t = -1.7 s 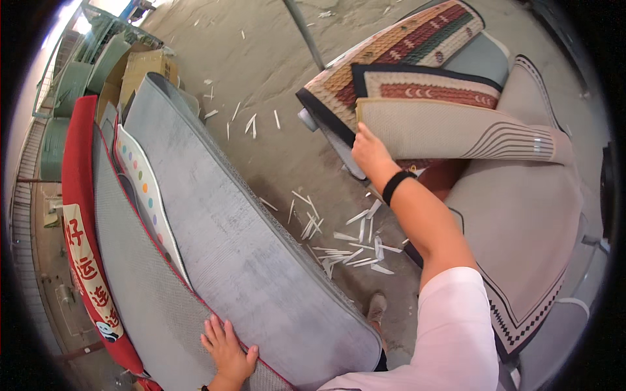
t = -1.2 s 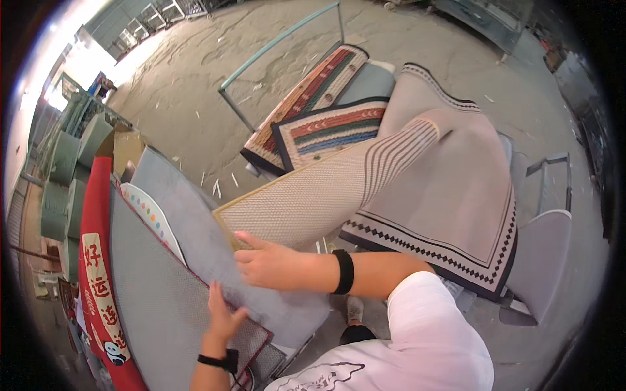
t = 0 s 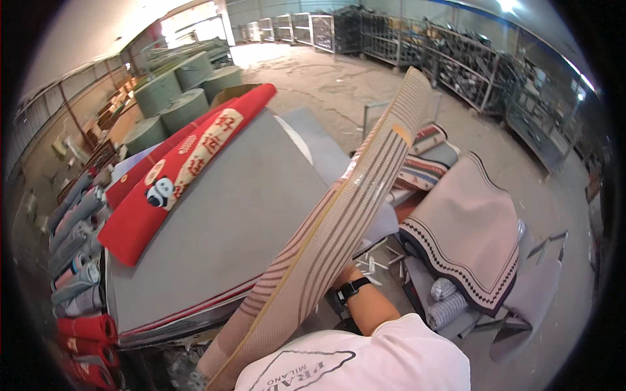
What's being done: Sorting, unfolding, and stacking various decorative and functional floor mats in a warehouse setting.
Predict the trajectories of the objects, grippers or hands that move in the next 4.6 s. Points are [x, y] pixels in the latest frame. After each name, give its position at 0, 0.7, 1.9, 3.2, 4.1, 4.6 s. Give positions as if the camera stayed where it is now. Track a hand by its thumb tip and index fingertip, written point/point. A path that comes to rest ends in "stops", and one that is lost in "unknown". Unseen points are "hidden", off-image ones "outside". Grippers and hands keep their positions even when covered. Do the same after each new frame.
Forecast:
rolled beige striped mat: [328, 230] [242, 210] [222, 272] [217, 263] [175, 275] [65, 326]
left hand: [220, 341]/[210, 327] [173, 377]/[166, 371] [246, 283]/[210, 280] [251, 285]/[216, 279] [147, 316]/[155, 287] [140, 360]/[125, 350]
right hand: [370, 229]/[343, 218] [285, 192]/[255, 186] [310, 262]/[306, 255] [313, 272]/[308, 276] [326, 236]/[323, 230] [97, 327]/[100, 322]

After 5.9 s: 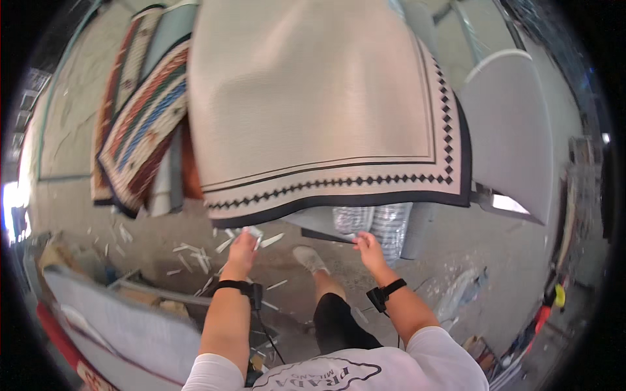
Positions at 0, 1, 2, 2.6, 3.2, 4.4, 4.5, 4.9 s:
beige mat with black diamond border: [318, 108] [314, 95] [106, 299] outside outside outside stops
red panda mat: [70, 354] [70, 354] [70, 354] [70, 354] [70, 354] [70, 354] [70, 354] outside
left hand: [245, 228]/[253, 234] [183, 215]/[190, 210] unknown
right hand: [360, 239]/[359, 234] [412, 202]/[411, 206] [125, 389]/[118, 375] outside outside unknown

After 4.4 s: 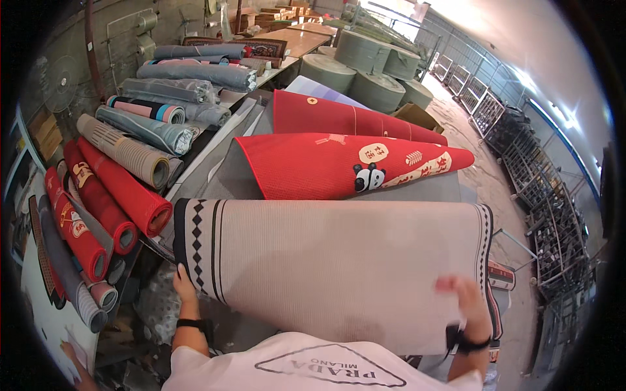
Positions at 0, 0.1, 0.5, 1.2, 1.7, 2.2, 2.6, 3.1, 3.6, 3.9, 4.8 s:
beige mat with black diamond border: [337, 269] [332, 267] [327, 252] [375, 237] [365, 216] [387, 173] [376, 166] [362, 154] [377, 177] [360, 194] [469, 209]
red panda mat: [347, 166] [347, 166] [344, 171] [298, 71] stops
left hand: [178, 263]/[183, 265] [178, 269]/[183, 269] [175, 276]/[182, 275] [168, 266]/[170, 269] [160, 122]/[165, 119] [313, 255]/[307, 253] [326, 203]/[320, 190] [341, 55]/[339, 53] [315, 129]/[315, 123] [237, 202]/[226, 190] [316, 312]/[326, 290]
right hand: [451, 278]/[435, 281] [431, 211]/[422, 213] [355, 188]/[361, 182] [494, 311]/[504, 314] [493, 260]/[481, 253] [443, 232]/[447, 233] [430, 232]/[435, 230] [407, 179]/[412, 176] [415, 256]/[416, 250] [432, 308]/[447, 301] [408, 336]/[401, 337]

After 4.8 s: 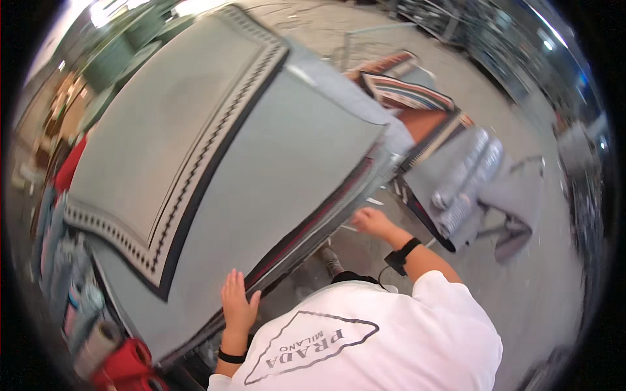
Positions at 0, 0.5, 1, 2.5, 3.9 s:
multicolored braid-pattern mat: [401, 86] [401, 86] [401, 86] [428, 141] [428, 157]
left hand: [257, 294]/[240, 274] [353, 200]/[356, 179] [347, 133]/[339, 121] [408, 137]/[392, 132] [404, 170]/[399, 169]
right hand: [359, 214]/[357, 218] [414, 238]/[410, 241] [407, 133]/[405, 135] [471, 202]/[469, 202] [459, 189]/[469, 189]

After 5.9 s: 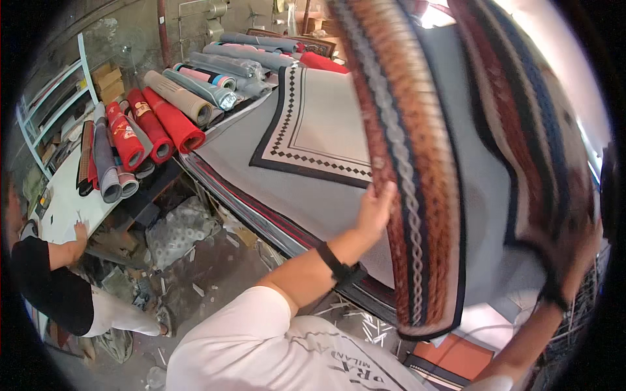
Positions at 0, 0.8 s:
multicolored braid-pattern mat: [474, 166] [361, 157]
left hand: [393, 186]/[396, 181] [263, 156]/[262, 161]
right hand: [585, 222]/[601, 208] [425, 280]/[441, 279]

